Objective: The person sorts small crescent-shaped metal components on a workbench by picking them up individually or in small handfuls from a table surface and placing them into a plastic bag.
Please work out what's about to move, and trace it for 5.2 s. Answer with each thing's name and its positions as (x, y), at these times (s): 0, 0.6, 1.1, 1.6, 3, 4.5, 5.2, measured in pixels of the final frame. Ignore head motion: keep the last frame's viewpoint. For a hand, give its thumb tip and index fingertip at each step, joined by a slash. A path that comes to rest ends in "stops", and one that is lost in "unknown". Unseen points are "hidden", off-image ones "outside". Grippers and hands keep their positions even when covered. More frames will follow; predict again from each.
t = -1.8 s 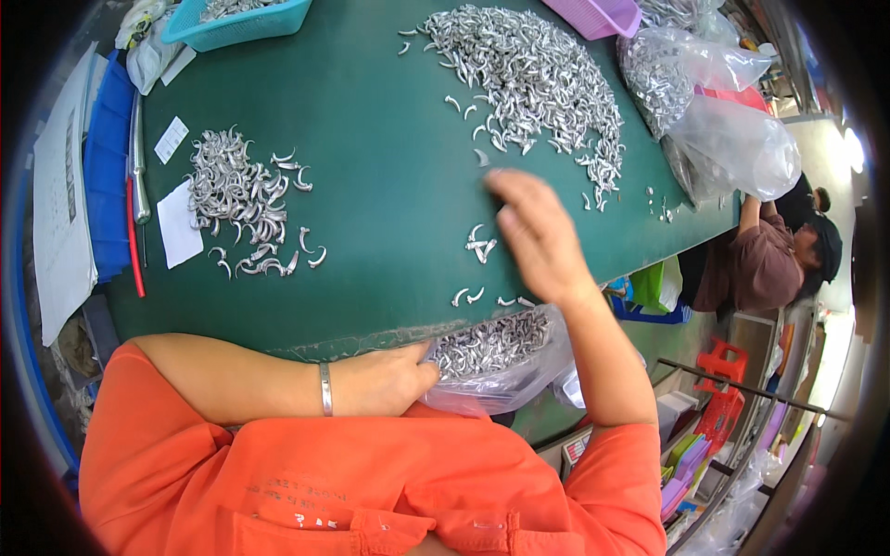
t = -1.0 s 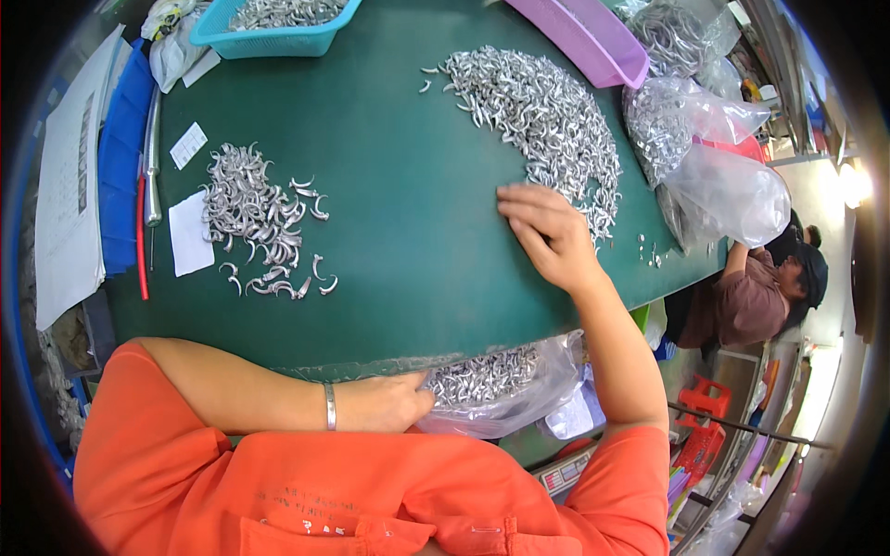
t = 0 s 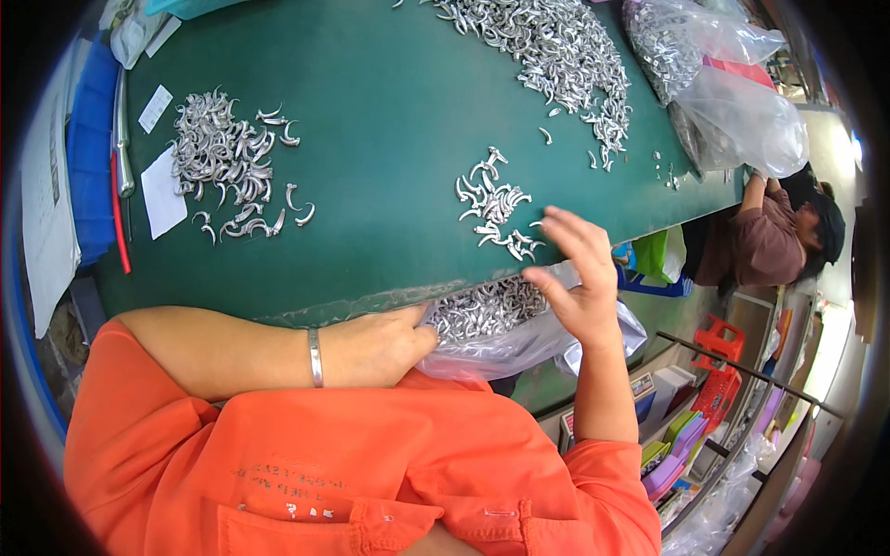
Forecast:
clear plastic bag of metal parts: (494, 328) (490, 333) (465, 340) (501, 326) (494, 325) (490, 331) (488, 335)
large handful of crescent metal parts: hidden hidden hidden (503, 85) (438, 160) stops
right hand: (538, 260)/(549, 226) (522, 284)/(516, 267) (503, 312)/(496, 307) (520, 130)/(528, 90) (583, 239)/(570, 191) (529, 244)/(524, 217) (502, 229)/(498, 211)

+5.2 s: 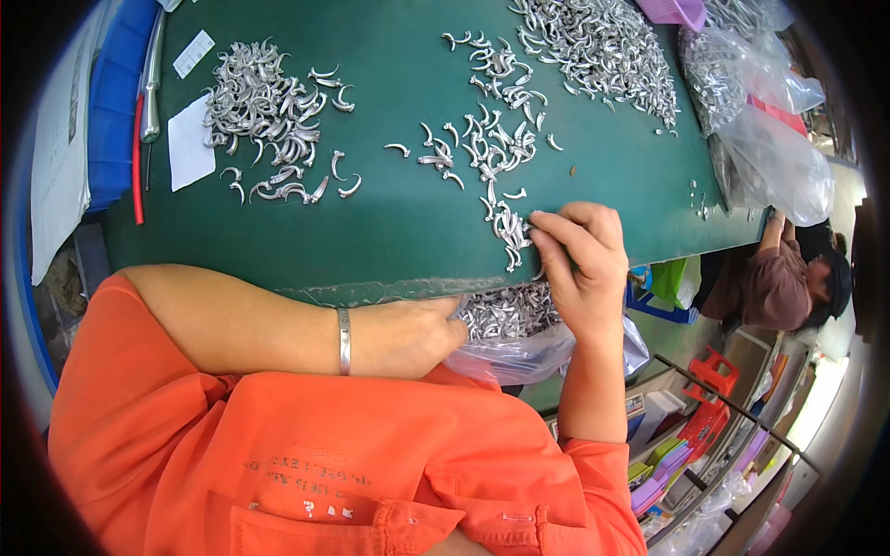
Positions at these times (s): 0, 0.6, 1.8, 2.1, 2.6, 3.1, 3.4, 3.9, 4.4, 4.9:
clear plastic bag of metal parts: (509, 334) (518, 329) (518, 332) (526, 329) (537, 329) (549, 323) (550, 322) (540, 322) (510, 333) (506, 331)
left hand: (429, 361)/(437, 337) (437, 349)/(440, 332) (441, 352)/(443, 335) (444, 349)/(445, 336) (454, 350)/(452, 340) (474, 342)/(468, 333) (472, 346)/(467, 334) (451, 343)/(452, 336) (422, 352)/(436, 333) (417, 358)/(434, 335)
right hand: (543, 230)/(543, 213) (544, 172)/(530, 158) (476, 122)/(470, 104) (516, 159)/(518, 150) (520, 116)/(514, 107) (484, 47)/(479, 44) (324, 26)/(325, 28) (512, 63)/(456, 47) (569, 277)/(574, 259) (552, 278)/(562, 265)

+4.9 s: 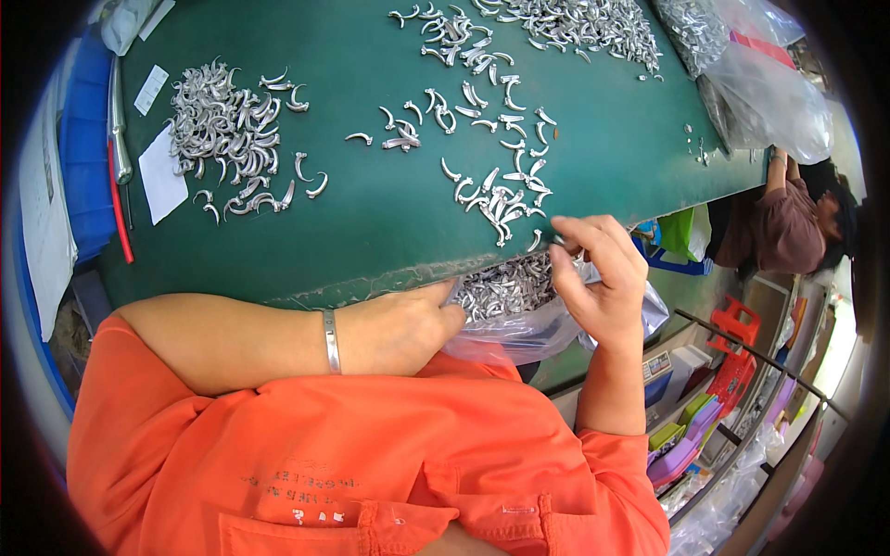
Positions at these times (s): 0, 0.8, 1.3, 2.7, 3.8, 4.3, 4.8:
clear plastic bag of metal parts: (512, 309) (512, 311) (510, 312) (528, 306) (543, 302) stops
left hand: (423, 347)/(437, 322) (426, 349)/(440, 324) (432, 343)/(436, 325) (444, 345)/(444, 323) (474, 322)/(467, 309) (452, 332)/(448, 317) (454, 337)/(453, 321)
right hand: (551, 246)/(559, 231) (544, 259)/(546, 235) (541, 290)/(535, 267) (542, 165)/(527, 144) outside (554, 128)/(541, 112) outside

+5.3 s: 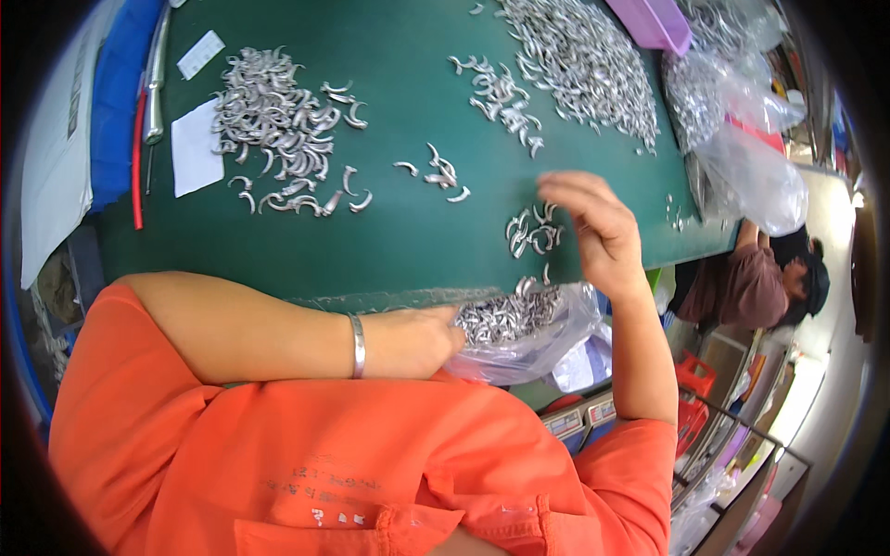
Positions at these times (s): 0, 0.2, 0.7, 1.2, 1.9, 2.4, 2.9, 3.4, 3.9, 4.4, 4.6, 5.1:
clear plastic bag of metal parts: (520, 334) (519, 333) (490, 340) (492, 338) (496, 337) (500, 341) (512, 335) (516, 337) (513, 335) (512, 332) (512, 331) (497, 335)
large handful of crescent metal parts: (503, 106) (503, 106) (503, 106) (503, 106) (503, 106) (503, 106) (503, 106) (503, 106) (503, 106) (521, 207) (526, 224) (526, 224)
right hand: (571, 224)/(536, 194) (601, 245)/(589, 221) (519, 307)/(520, 286) (525, 305)/(532, 285) (544, 289)/(538, 276) (529, 304)/(517, 297) (495, 187)/(478, 173) (531, 176)/(504, 150) (533, 270)/(524, 252) (539, 192)/(524, 170) (581, 219)/(574, 189) (545, 257)/(545, 238)

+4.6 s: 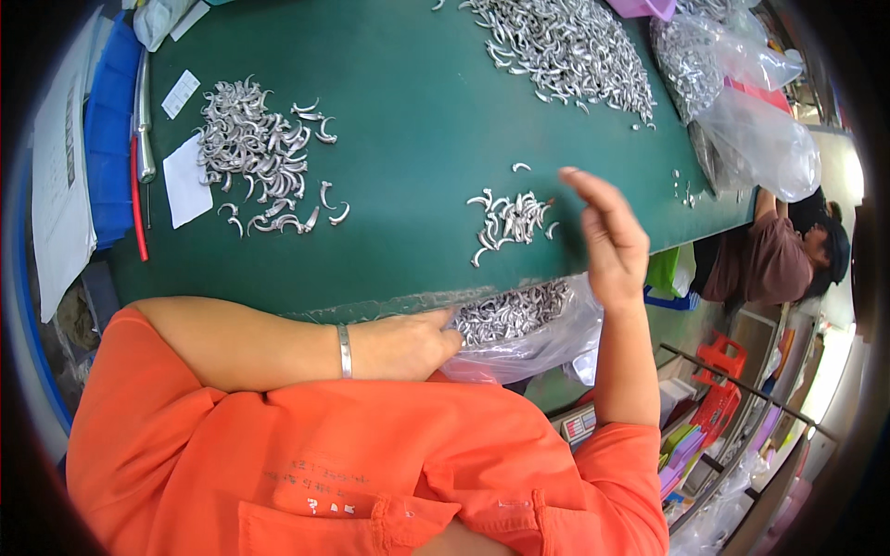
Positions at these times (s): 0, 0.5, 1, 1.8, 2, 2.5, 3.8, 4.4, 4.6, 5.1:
clear plastic bag of metal parts: (520, 331) (505, 336) (519, 334) (495, 344) (504, 338) (567, 307) (522, 336) (532, 335) (532, 326) (523, 335)
left hand: (434, 366)/(439, 347) (426, 366)/(433, 347) (431, 367)/(435, 346) (432, 372)/(437, 348) (435, 373)/(438, 350) (441, 369)/(448, 350) (448, 366)/(444, 346) (467, 351)/(457, 344) (449, 359)/(450, 345) (433, 372)/(444, 346)
right hand: (580, 210)/(568, 179) (546, 253)/(542, 233) (608, 211)/(606, 200) (511, 276)/(504, 256) (537, 260)/(532, 241) (449, 231)/(437, 209) (534, 208)/(525, 199) outside (531, 123)/(478, 104) (595, 258)/(597, 239)

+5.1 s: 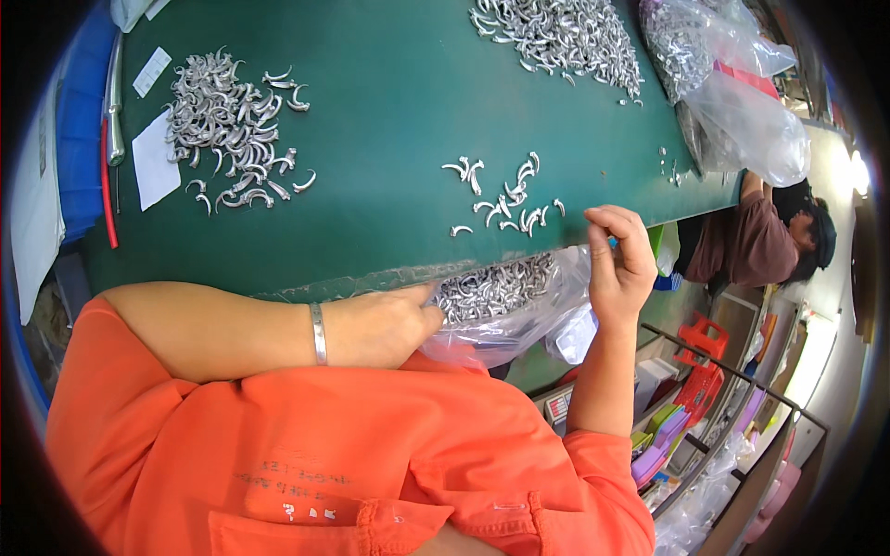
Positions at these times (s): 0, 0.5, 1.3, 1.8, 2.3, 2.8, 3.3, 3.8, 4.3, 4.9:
clear plastic bag of metal parts: (503, 309) (492, 309) (484, 313) (483, 314) (494, 313) (470, 319) (515, 304) (507, 304) (485, 306) (481, 305)
large heap of crescent metal parts: (567, 35) (567, 35) (567, 35) (567, 35) (567, 35) (567, 35) (534, 16) (497, 36) (521, 68) (521, 68)
left hand: (411, 350)/(421, 322) (411, 337)/(415, 322) (412, 347)/(418, 324) (412, 344)/(417, 322) (419, 342)/(418, 326) (422, 341)/(421, 323) (435, 335)/(452, 297) (422, 346)/(417, 330) (408, 346)/(414, 320) (394, 335)/(408, 318)
right hand: (578, 228)/(580, 207) (524, 260)/(536, 244) (527, 265)/(514, 254) (521, 250)/(490, 222) (526, 236)/(520, 225) (507, 298)/(487, 293) outside (522, 58)/(516, 26) (534, 203)/(511, 164) (545, 231)/(525, 197)

